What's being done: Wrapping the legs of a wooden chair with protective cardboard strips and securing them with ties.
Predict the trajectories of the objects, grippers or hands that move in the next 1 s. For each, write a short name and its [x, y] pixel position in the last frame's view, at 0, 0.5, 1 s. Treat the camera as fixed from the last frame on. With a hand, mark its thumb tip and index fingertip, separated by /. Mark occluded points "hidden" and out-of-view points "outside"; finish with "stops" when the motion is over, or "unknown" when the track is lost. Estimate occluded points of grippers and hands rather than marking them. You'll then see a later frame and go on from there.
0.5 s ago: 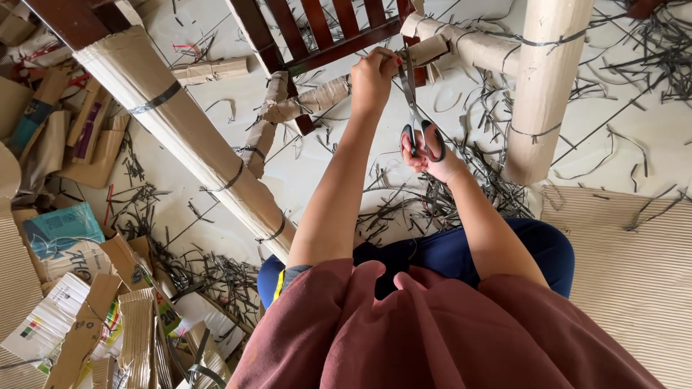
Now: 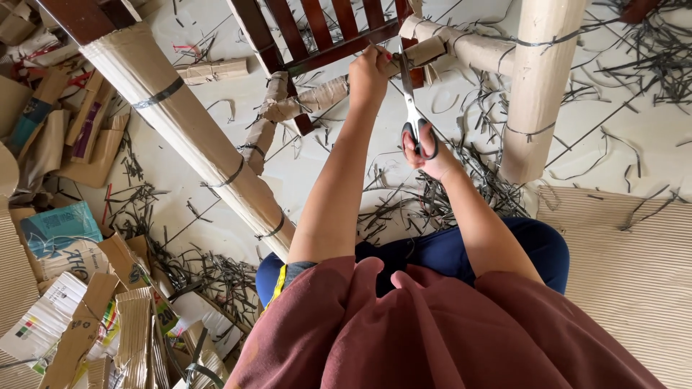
scissors with black and red handles: [414, 113] [431, 180] [419, 231]
left hand: [382, 56]/[387, 59] [387, 161]/[387, 163] [263, 210]/[214, 203]
right hand: [432, 120]/[413, 146] [430, 191]/[443, 198] [518, 77]/[576, 53]

